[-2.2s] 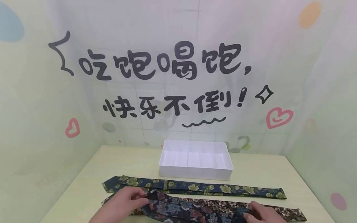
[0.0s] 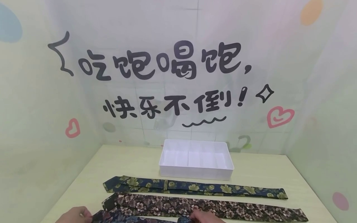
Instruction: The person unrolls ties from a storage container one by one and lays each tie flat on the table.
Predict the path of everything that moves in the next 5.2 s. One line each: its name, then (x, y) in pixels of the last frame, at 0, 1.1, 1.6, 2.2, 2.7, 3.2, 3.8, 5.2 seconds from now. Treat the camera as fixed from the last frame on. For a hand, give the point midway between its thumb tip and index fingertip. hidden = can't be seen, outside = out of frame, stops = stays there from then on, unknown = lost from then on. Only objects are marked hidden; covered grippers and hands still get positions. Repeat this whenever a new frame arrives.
dark blue tie with red and blue flowers: hidden (144, 219) (145, 220) (148, 220) (150, 221) (154, 221) (155, 221) (157, 222)

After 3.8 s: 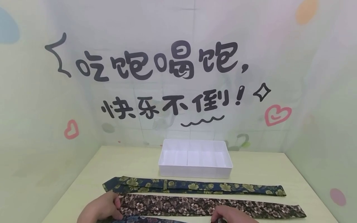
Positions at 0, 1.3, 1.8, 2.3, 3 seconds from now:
right hand: outside (221, 222) outside (231, 222) outside

